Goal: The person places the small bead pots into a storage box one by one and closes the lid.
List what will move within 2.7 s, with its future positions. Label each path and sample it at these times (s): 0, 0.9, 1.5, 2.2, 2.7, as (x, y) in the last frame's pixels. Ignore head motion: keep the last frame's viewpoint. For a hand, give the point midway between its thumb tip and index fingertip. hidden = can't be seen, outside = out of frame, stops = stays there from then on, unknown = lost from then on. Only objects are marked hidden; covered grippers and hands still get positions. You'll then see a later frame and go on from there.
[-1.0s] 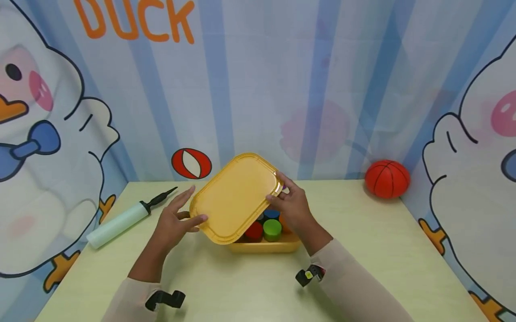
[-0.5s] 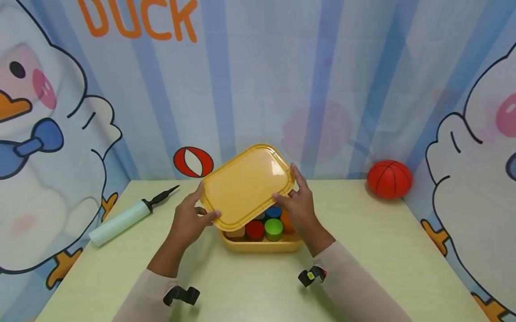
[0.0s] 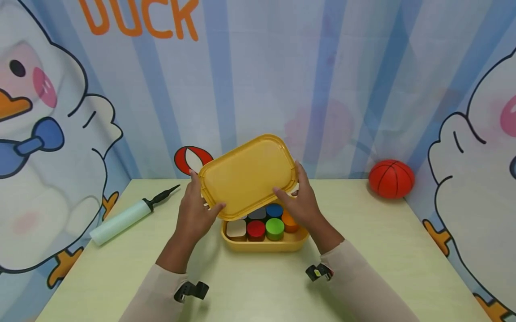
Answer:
yellow plastic box lid: (248, 177) (253, 176) (258, 188) (262, 203) (265, 213)
left hand: (212, 184) (222, 183) (225, 194) (234, 208) (239, 219)
right hand: (282, 172) (290, 167) (292, 179) (291, 201) (296, 214)

